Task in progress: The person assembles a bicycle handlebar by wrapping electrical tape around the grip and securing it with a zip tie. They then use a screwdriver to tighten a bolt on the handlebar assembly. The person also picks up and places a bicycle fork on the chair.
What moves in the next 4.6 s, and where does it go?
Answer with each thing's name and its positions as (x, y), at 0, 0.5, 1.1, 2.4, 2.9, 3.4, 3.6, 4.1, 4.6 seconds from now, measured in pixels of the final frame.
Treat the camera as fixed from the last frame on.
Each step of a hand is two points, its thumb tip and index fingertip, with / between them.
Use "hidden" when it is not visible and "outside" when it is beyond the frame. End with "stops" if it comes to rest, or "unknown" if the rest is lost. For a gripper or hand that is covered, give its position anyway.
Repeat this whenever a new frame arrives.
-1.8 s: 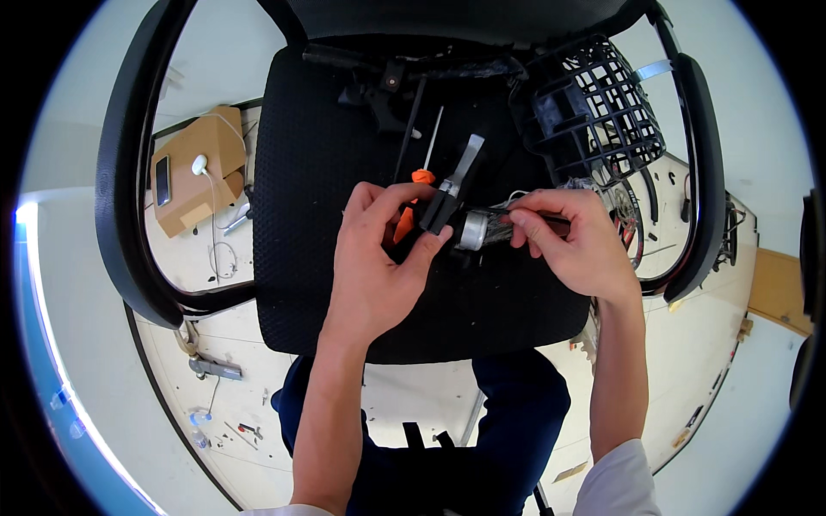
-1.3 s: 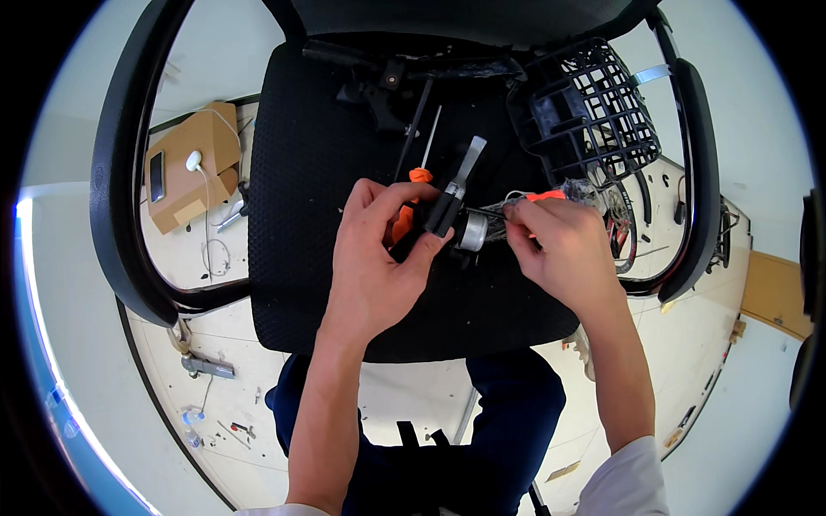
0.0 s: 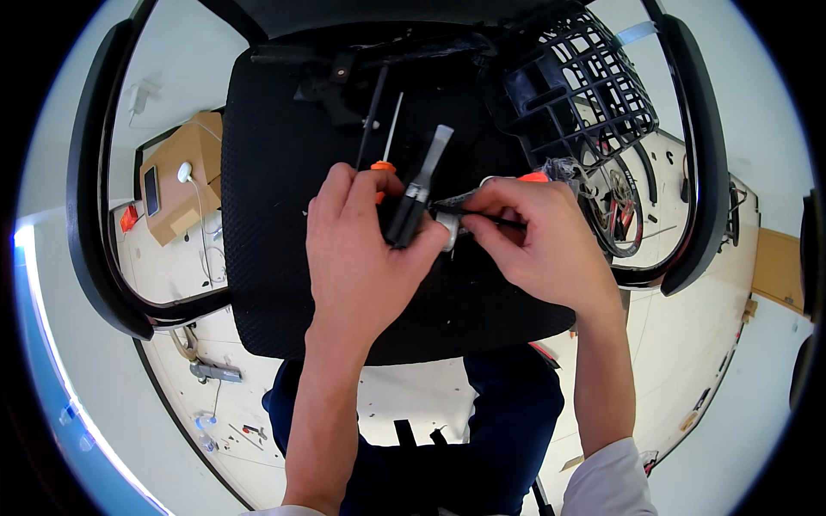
black handlebar with grip, brake lever and silver bell: (416, 219) (416, 200) (429, 218) (393, 241) (379, 241) (385, 228) (396, 233) (401, 228) (392, 226)
black hex key: (483, 217) (479, 199) (472, 178) (446, 216) (435, 216) (441, 206) (448, 206) (457, 206) (450, 206)
left hand: (422, 220)/(392, 195) (414, 196)/(397, 180) (439, 229)/(409, 203) (428, 282)/(358, 212) (379, 271)/(349, 212) (405, 284)/(361, 205) (405, 290)/(369, 211) (405, 278)/(374, 201) (409, 266)/(369, 198)
right hand: (476, 225)/(477, 216) (478, 205)/(478, 202) (453, 213)/(448, 203) (428, 259)/(432, 238) (412, 257)/(423, 241) (416, 244)/(425, 224) (426, 248)/(432, 224) (428, 241)/(433, 216) (418, 239)/(427, 218)

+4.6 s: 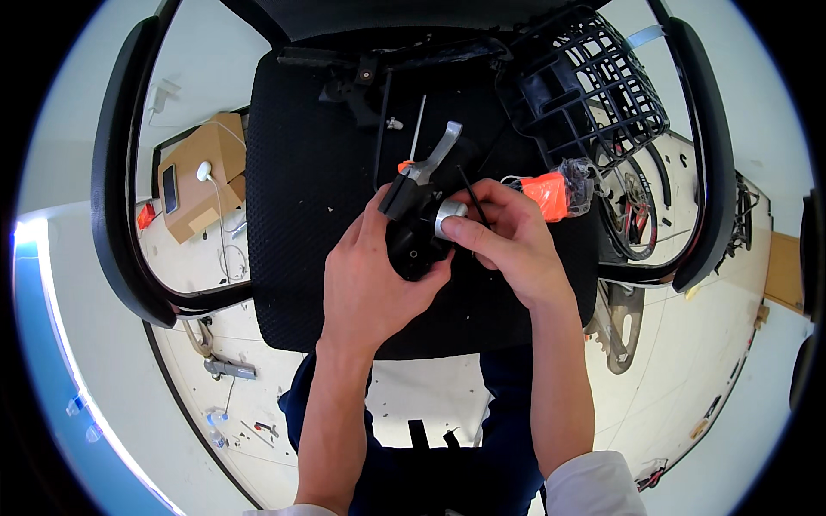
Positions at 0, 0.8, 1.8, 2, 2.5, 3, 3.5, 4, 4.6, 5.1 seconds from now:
black handlebar with grip, brake lever and silver bell: (419, 214) (398, 199) (451, 185) (442, 174) (479, 176) (476, 195) (362, 172) (343, 186) (301, 175) (317, 173)
black hex key: (472, 196) (480, 178) (514, 147) (522, 179) (539, 202) (513, 208) (540, 248) (492, 208) (479, 168) (485, 199)
left hand: (434, 252)/(397, 189) (400, 227)/(366, 189) (414, 166)/(486, 202) (413, 158)/(477, 185) (462, 167)/(507, 196) (479, 199)/(496, 209) (327, 175)/(401, 168) (318, 191)/(374, 195) (275, 188)/(335, 182) (289, 178)/(351, 183)
right hand: (444, 225)/(451, 208) (485, 195)/(470, 196) (518, 167)/(506, 151) (532, 190)/(522, 173) (535, 201)/(536, 194) (520, 220)/(519, 213) (523, 249)/(523, 241) (474, 212)/(478, 194) (464, 169)/(468, 153) (461, 194)/(452, 161)

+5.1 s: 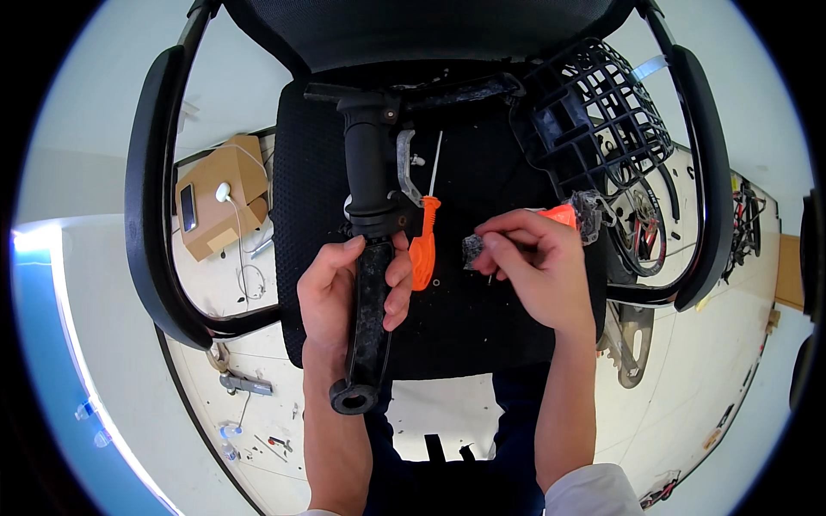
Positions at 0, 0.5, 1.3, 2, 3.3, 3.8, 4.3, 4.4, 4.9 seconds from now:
black handlebar with grip, brake lever and silver bell: (374, 230) (372, 236) (417, 235) (473, 251) (457, 275) (413, 289) (440, 275) (442, 274) (452, 275)
left hand: (351, 233)/(403, 238) (371, 221)/(402, 245) (384, 225)/(377, 203) (444, 272)/(424, 217) (393, 265)/(405, 289) (398, 321)/(377, 294) (429, 304)/(405, 279) (431, 302)/(407, 276) (437, 307)/(409, 297)
right hand: (490, 243)/(483, 215) (511, 223)/(500, 221) (503, 242)/(499, 235) (464, 271)/(472, 204) (456, 285)/(451, 248) (409, 290)/(405, 256) (426, 283)/(437, 251) (428, 281)/(440, 249) (440, 279)/(453, 250)

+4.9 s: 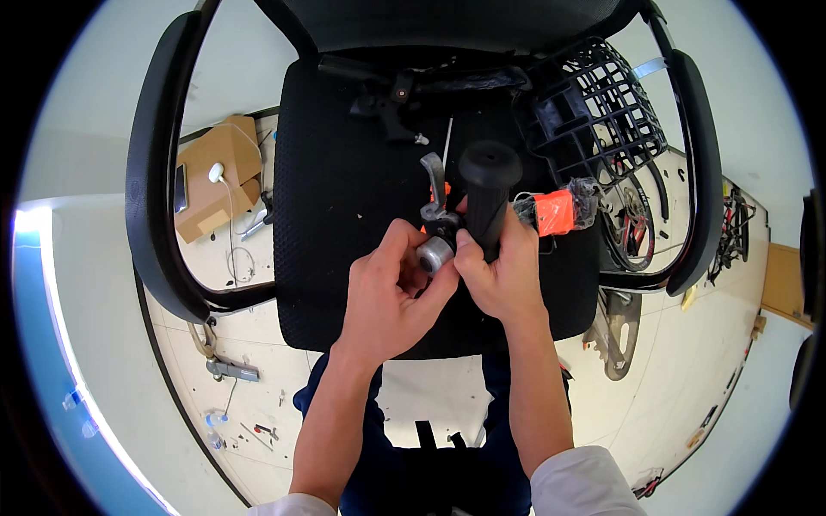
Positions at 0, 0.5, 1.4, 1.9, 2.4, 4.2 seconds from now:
black handlebar with grip, brake lever and silver bell: (467, 235) (480, 242) (448, 256) (410, 259) stops
left hand: (452, 266)/(424, 256) (466, 279)/(442, 259) (406, 209)/(409, 233) (369, 202)/(381, 230) (371, 194)/(386, 227) (379, 207)/(385, 240)
right hand: (456, 237)/(468, 211) (474, 244)/(475, 219) (443, 248)/(431, 212) (407, 290)/(390, 223) (410, 286)/(405, 228) (401, 280)/(399, 234)

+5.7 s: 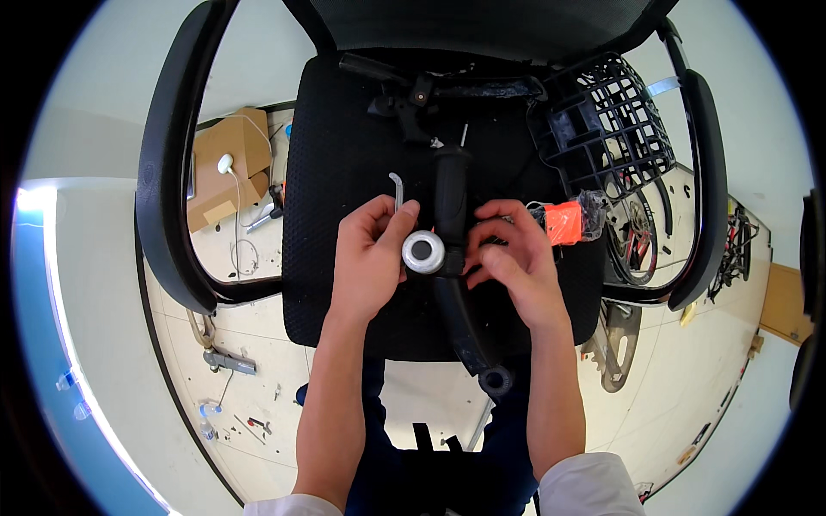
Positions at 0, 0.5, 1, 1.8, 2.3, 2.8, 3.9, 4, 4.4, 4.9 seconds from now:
black handlebar with grip, brake lever and silver bell: (447, 258) (447, 265) (441, 264) (442, 265) (443, 267) (442, 263) (439, 262) (437, 260) (445, 243) (450, 236)
left hand: (414, 201)/(413, 233) (419, 206)/(416, 240) (412, 204)/(412, 238) (414, 210)/(410, 241) (416, 212)/(410, 242) (411, 211)/(405, 240) (407, 210)/(403, 237) (406, 208)/(403, 233) (447, 238)/(430, 195) (464, 227)/(448, 197)
right hand: (475, 253)/(477, 208) (466, 258)/(457, 212) (468, 249)/(454, 208) (457, 289)/(453, 209) (458, 289)/(447, 219) (436, 298)/(438, 224) (453, 285)/(446, 221) (444, 283)/(441, 220) (488, 229)/(448, 224) (457, 246)/(474, 227)

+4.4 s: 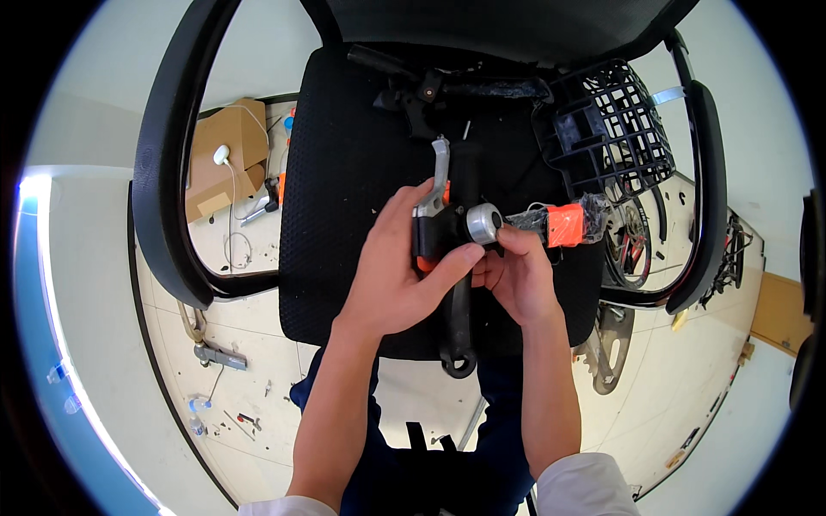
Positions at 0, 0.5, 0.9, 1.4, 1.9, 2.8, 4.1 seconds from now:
black handlebar with grip, brake lever and silver bell: (457, 239) (462, 232) (473, 245) (483, 245) (488, 238) (407, 208) (406, 276)
black hex key: (502, 214) (502, 214) (502, 214) (502, 214) (502, 214) (502, 214) (507, 278)
left hand: (463, 234)/(444, 190) (477, 223)/(460, 193) (477, 229)/(468, 212) (480, 221)/(475, 207) (483, 216)/(475, 200) (372, 185)/(405, 169) (422, 273)/(408, 242)
right hand: (501, 226)/(458, 220) (469, 243)/(486, 224) (481, 254)/(496, 239) (521, 257)/(502, 232) (523, 247)/(510, 226) (441, 200)/(428, 192) (519, 291)/(526, 280)

